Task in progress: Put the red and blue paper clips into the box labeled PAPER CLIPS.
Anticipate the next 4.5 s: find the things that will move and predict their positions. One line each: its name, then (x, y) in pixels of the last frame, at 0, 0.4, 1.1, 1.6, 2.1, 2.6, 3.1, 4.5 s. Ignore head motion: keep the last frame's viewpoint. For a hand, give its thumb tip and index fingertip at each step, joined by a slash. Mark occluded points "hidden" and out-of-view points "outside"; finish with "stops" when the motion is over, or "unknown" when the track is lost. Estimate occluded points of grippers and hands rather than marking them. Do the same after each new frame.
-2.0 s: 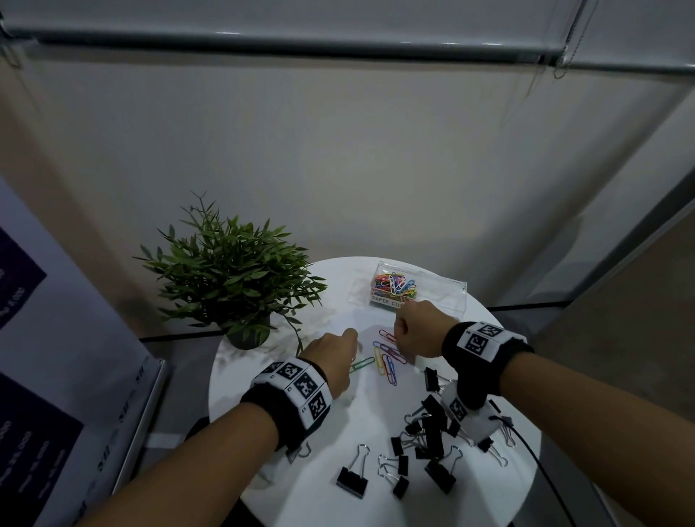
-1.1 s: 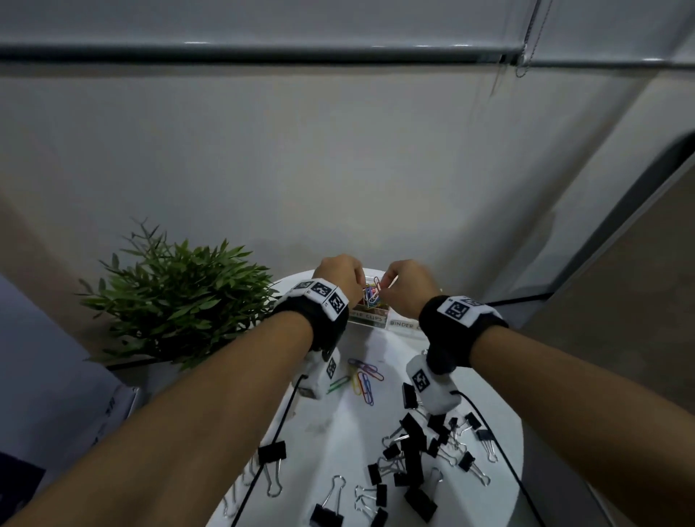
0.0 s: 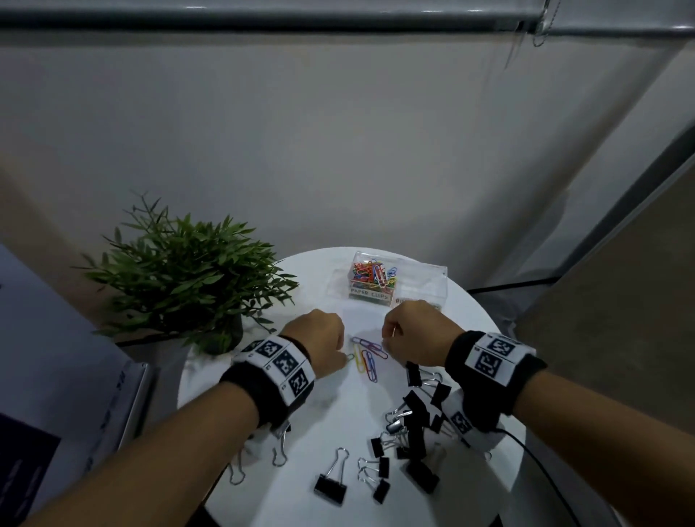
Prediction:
red paper clip: (376, 350) (376, 350) (383, 335) (348, 368) (348, 368) (348, 368) hidden hidden
blue paper clip: (365, 343) (365, 343) (378, 327) (389, 283) hidden hidden hidden hidden
left hand: (345, 351)/(340, 345) (334, 350)/(328, 353) (353, 340)/(345, 330) (349, 299)/(353, 306) (372, 268)/(371, 264) (359, 265)/(369, 267) (346, 352)/(341, 338) (359, 279)/(368, 270)
right hand: (388, 339)/(388, 342) (384, 348)/(388, 354) (395, 331)/(382, 324) (404, 286)/(387, 286) (387, 269)/(388, 264) (385, 268)/(382, 266) (360, 356)/(379, 348) (394, 262)/(384, 259)

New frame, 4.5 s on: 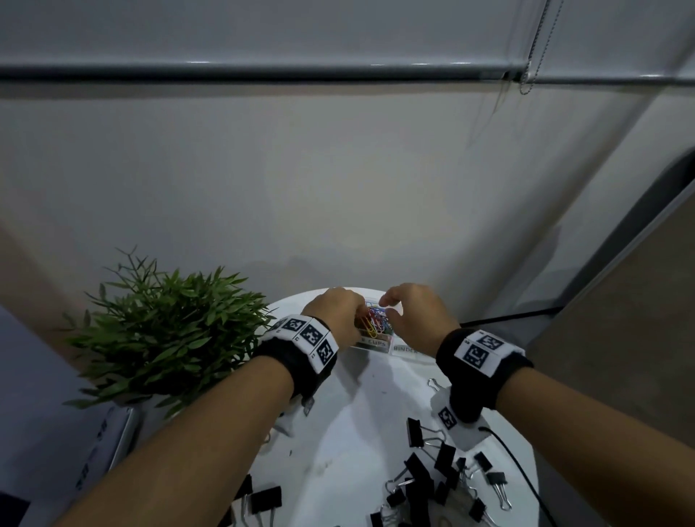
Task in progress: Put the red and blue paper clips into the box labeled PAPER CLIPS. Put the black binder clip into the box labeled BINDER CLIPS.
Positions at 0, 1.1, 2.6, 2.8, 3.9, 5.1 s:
large black binder clip: outside outside outside outside hidden (426, 319)
large black binder clip: outside outside outside outside outside (481, 378)
large black binder clip: hidden hidden (317, 482) (317, 483) (332, 506) (332, 506)
left hand: (355, 328)/(364, 317) (369, 360)/(379, 345) (317, 487)/(335, 464) (328, 482)/(334, 464) outside (420, 319)/(428, 306)
right hand: (391, 310)/(380, 305) (420, 366)/(412, 346) (448, 406)/(446, 394) (456, 408)/(452, 408) outside/(403, 526) (463, 393)/(484, 385)

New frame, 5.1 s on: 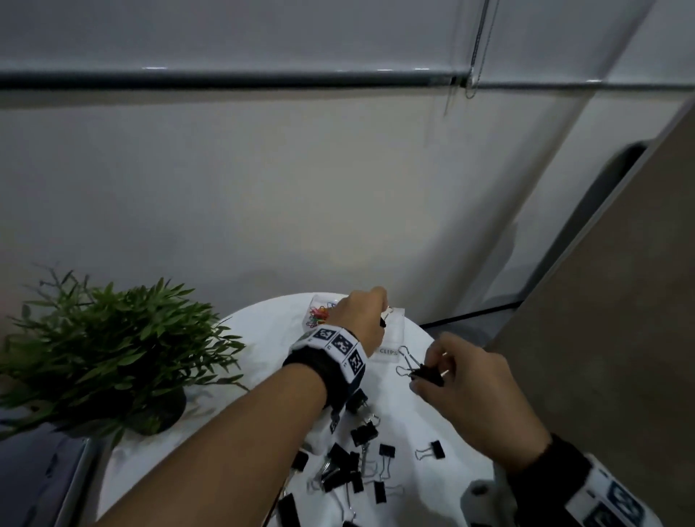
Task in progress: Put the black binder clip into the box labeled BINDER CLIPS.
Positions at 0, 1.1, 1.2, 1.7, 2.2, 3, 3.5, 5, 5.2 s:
large black binder clip: (427, 375) (373, 356) (370, 363) (370, 363) (370, 363) (370, 363) (370, 363) hidden hidden
black binder clip: (356, 400) (356, 400) (356, 400) (356, 400) (356, 400) (331, 404) (348, 401) (371, 357) (371, 357)
large black binder clip: (207, 465) (207, 465) (207, 465) (207, 465) hidden hidden (209, 477) (249, 448) (345, 362)
left hand: (375, 321)/(383, 307) (348, 365)/(361, 354) (347, 371)/(358, 351) (342, 456)/(336, 439) (312, 431)/(310, 420) (219, 437)/(226, 430) (205, 469)/(220, 463) (249, 447)/(253, 444) (335, 362)/(345, 355)
right hand: (412, 391)/(430, 382) (366, 346)/(376, 343) (372, 351)/(379, 352) (352, 424)/(363, 424) (364, 435)/(376, 415) (333, 406)/(341, 399) (356, 407)/(348, 402) (384, 379)/(391, 370) (399, 407)/(397, 390)

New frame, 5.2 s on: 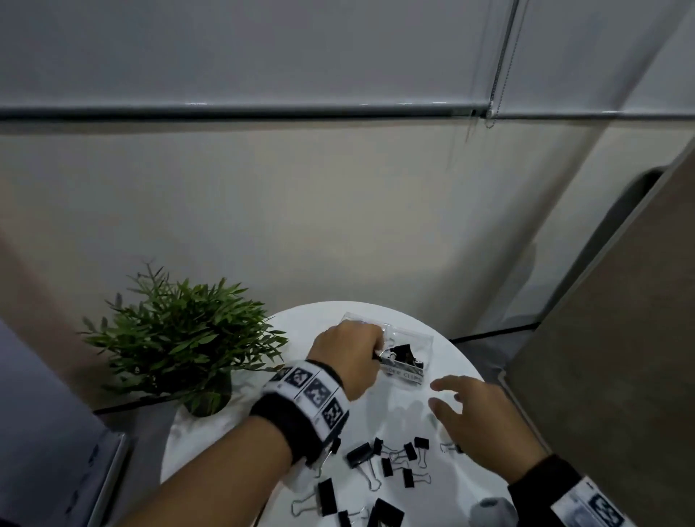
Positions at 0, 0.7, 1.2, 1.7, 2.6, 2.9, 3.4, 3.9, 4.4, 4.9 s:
large black binder clip: (379, 355) (409, 351) hidden hidden hidden hidden hidden hidden hidden hidden
large black binder clip: (386, 514) (386, 514) (390, 514) (396, 509) (402, 488) hidden hidden hidden hidden hidden
black binder clip: (359, 454) (359, 454) (359, 454) (359, 454) (359, 454) (359, 450) (351, 451) (380, 439) (408, 424) (411, 334)
left hand: (371, 355)/(379, 349) (415, 357)/(411, 336) (325, 502)/(344, 472) (335, 502)/(339, 486) (334, 439)/(337, 431) (327, 448)/(332, 442) (321, 451)/(326, 449) (391, 335)/(399, 330) (408, 350)/(414, 323) (340, 452)/(351, 428)
right hand: (428, 397)/(425, 384) (427, 447)/(404, 440) (407, 515)/(362, 511) (401, 502)/(366, 493) (390, 502)/(393, 479) (352, 461)/(371, 459) (362, 457)/(362, 463) (381, 452)/(378, 440) (406, 437)/(402, 424) (407, 343)/(405, 333)

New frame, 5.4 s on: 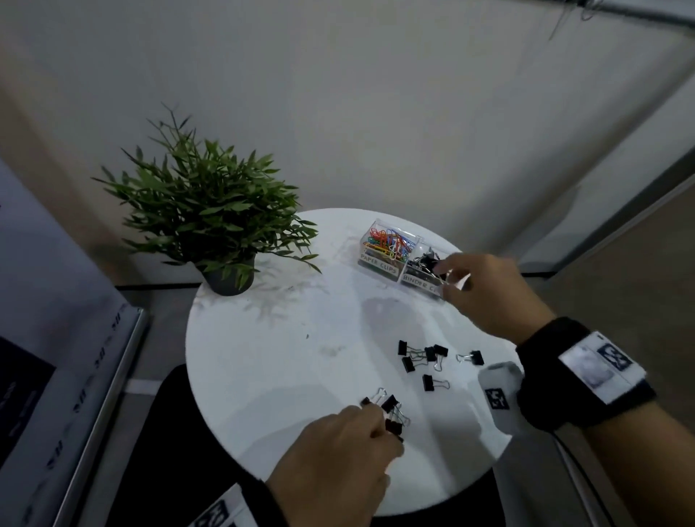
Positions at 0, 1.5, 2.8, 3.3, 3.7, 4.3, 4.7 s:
small black binder clip: (477, 358) (449, 341) (440, 350) (463, 310) hidden hidden hidden
left hand: (377, 522)/(388, 488) (356, 408)/(382, 391) (368, 404)/(388, 402) (370, 397)/(382, 398) (374, 419)/(372, 420) (351, 397)/(363, 399) (344, 394)/(352, 395)
right hand: (442, 286)/(436, 271) (448, 348)/(431, 335) (453, 368)/(426, 354) (446, 320)/(457, 328) (435, 254)/(444, 255) (436, 263)/(437, 257) (436, 271)/(442, 252)

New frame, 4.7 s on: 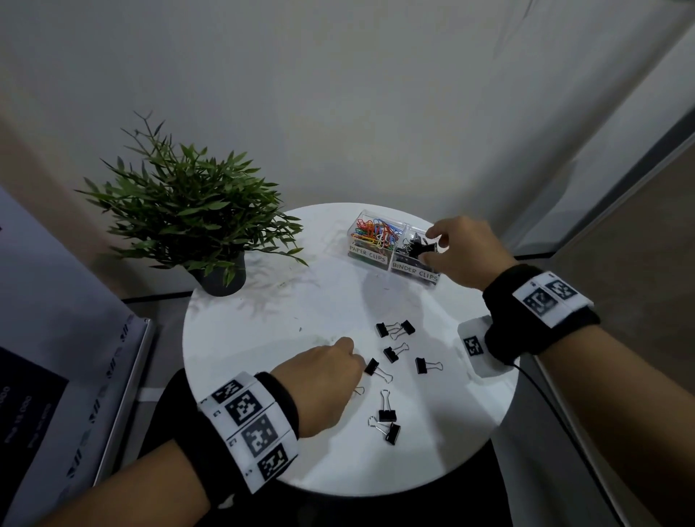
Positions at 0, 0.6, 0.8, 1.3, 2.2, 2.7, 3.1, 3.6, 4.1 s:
small black binder clip: (371, 366) (371, 366) (371, 366) (371, 366) hidden hidden (375, 352) hidden hidden
small black binder clip: (392, 434) (390, 434) hidden hidden (393, 390) (400, 367) (437, 243) hidden hidden
left hand: (337, 381)/(347, 382) (333, 365)/(333, 367) (354, 337)/(356, 339) (416, 237)/(424, 234) (363, 342)/(376, 323) (361, 349)/(378, 335) (374, 352)/(397, 348) (376, 352)/(380, 345) (360, 353)/(354, 350)
right hand: (422, 255)/(428, 237) (397, 431)/(375, 417) (403, 412)/(387, 409) (413, 401)/(394, 400) (405, 389)/(384, 386) (401, 374)/(394, 380) (439, 246)/(434, 245) (437, 254)/(430, 252) (425, 369)/(410, 367)

